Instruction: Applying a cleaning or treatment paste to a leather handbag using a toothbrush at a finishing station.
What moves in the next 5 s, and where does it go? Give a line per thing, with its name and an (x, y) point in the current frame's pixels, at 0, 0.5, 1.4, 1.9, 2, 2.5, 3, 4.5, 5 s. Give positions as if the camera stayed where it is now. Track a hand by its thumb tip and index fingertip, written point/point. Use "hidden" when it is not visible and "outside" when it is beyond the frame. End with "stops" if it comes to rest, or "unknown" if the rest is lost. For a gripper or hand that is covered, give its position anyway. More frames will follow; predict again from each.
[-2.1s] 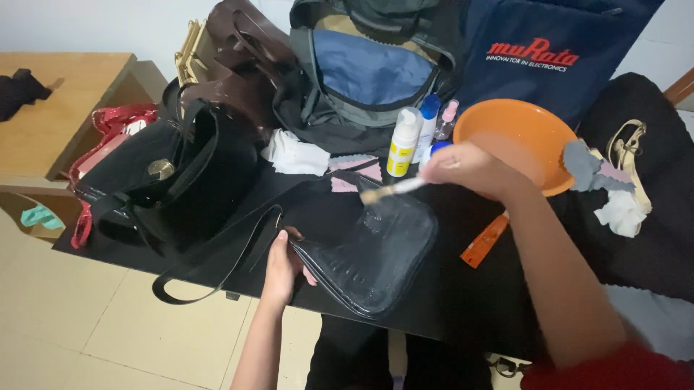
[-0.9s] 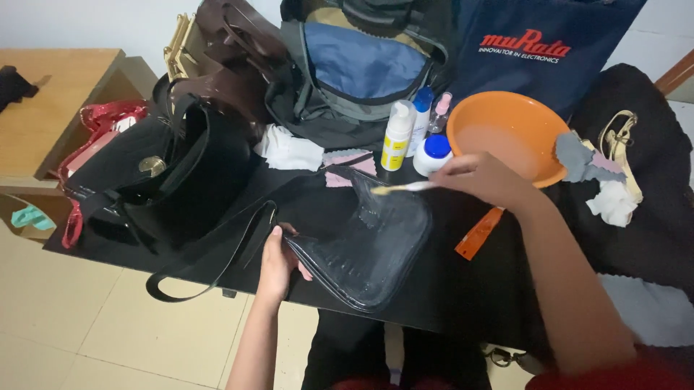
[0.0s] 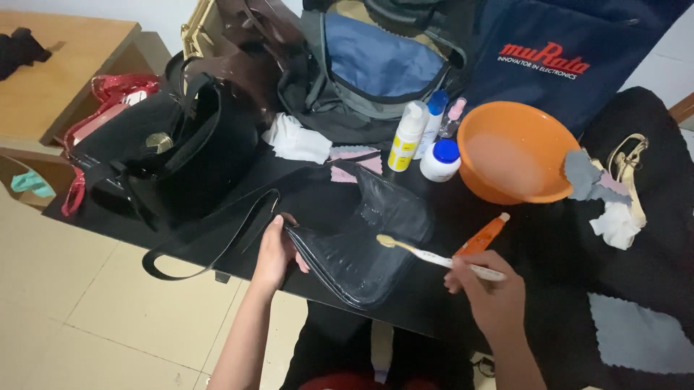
white toothbrush with yellowish head: (438, 260) (416, 240) (399, 271) (422, 283) (429, 278) (433, 290) (419, 291) (405, 254) (394, 270)
right hand: (455, 262)/(451, 266) (425, 244)/(423, 252) (412, 280)/(412, 285) (433, 291)/(432, 297) (440, 283)/(441, 299) (450, 300)/(445, 304) (438, 303)/(432, 307) (416, 266)/(419, 283) (408, 280)/(410, 290)

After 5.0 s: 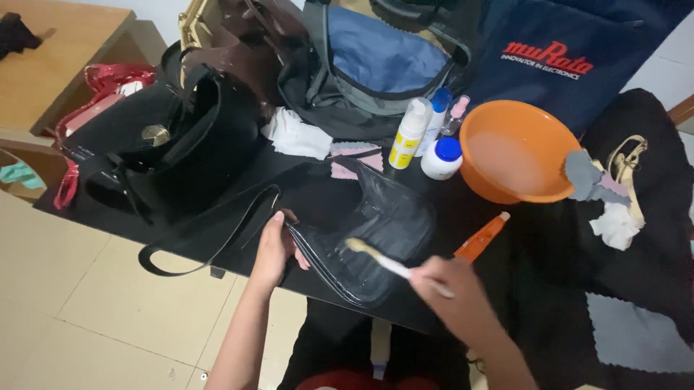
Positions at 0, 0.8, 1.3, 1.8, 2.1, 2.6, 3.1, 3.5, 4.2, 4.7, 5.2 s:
white toothbrush with yellowish head: (398, 269) (420, 273) (400, 281) (399, 265) (387, 273) (429, 258) (449, 259) (424, 313) (413, 262) (421, 252) (421, 286)
right hand: (412, 279)/(414, 289) (435, 282)/(433, 302) (417, 286)/(419, 308) (410, 282)/(416, 290) (399, 291)/(404, 301) (438, 277)/(441, 289) (461, 281)/(459, 282) (447, 327)/(442, 327) (424, 270)/(428, 278) (430, 260)/(435, 272) (432, 296)/(432, 305)

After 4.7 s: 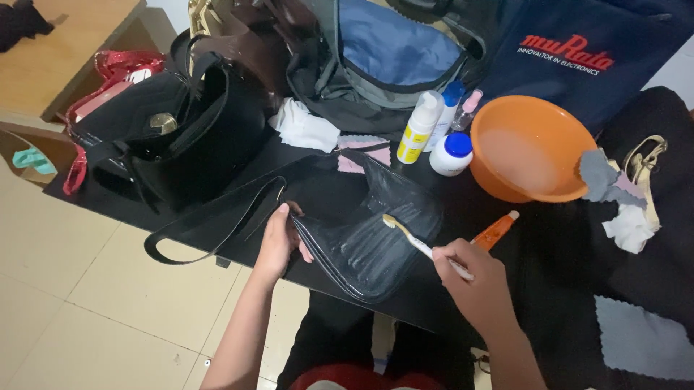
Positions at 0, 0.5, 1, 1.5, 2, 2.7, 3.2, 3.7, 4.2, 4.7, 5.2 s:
white toothbrush with yellowish head: (426, 249) (425, 284) (410, 260) (418, 273) (413, 254) (435, 256) (416, 260) (424, 282) (401, 262) (433, 282) (430, 248)
right hand: (436, 258)/(440, 270) (437, 294)/(436, 303) (418, 272)/(417, 275) (431, 286)/(429, 291) (425, 264)/(430, 275) (443, 268)/(447, 279) (426, 274)/(433, 287) (432, 297)/(434, 310) (409, 280)/(408, 278) (447, 295)/(443, 303) (440, 262)/(440, 272)

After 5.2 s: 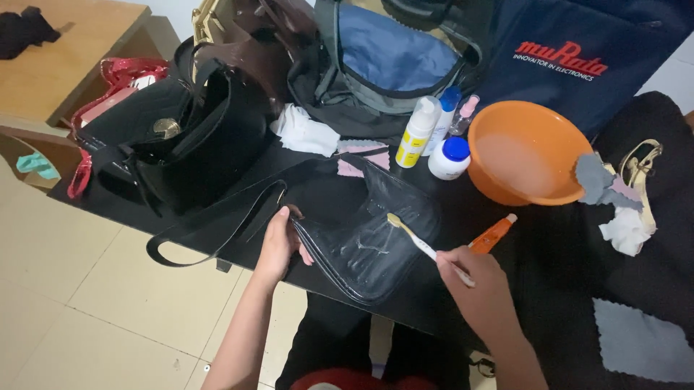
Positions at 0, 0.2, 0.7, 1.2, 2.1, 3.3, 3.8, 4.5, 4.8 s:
white toothbrush with yellowish head: (429, 250) (432, 272) (411, 263) (425, 281) (398, 278) (425, 271) (446, 267) (474, 275) (508, 268)
right hand: (439, 263)/(440, 273) (443, 286)/(444, 294) (419, 274)/(417, 288) (440, 294)/(439, 299) (414, 295)/(406, 292) (435, 289)/(431, 298) (456, 291)/(455, 284) (490, 298)/(482, 298) (523, 287)/(518, 280)

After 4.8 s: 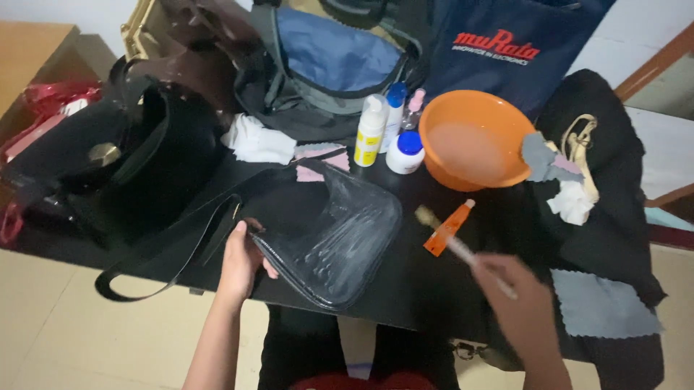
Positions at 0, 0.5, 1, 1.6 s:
white toothbrush with yellowish head: (464, 253) (488, 135) (480, 132) (516, 123)
right hand: (479, 269)/(475, 263) (503, 134)/(508, 142) (479, 115)/(479, 142) (534, 97)/(525, 117)

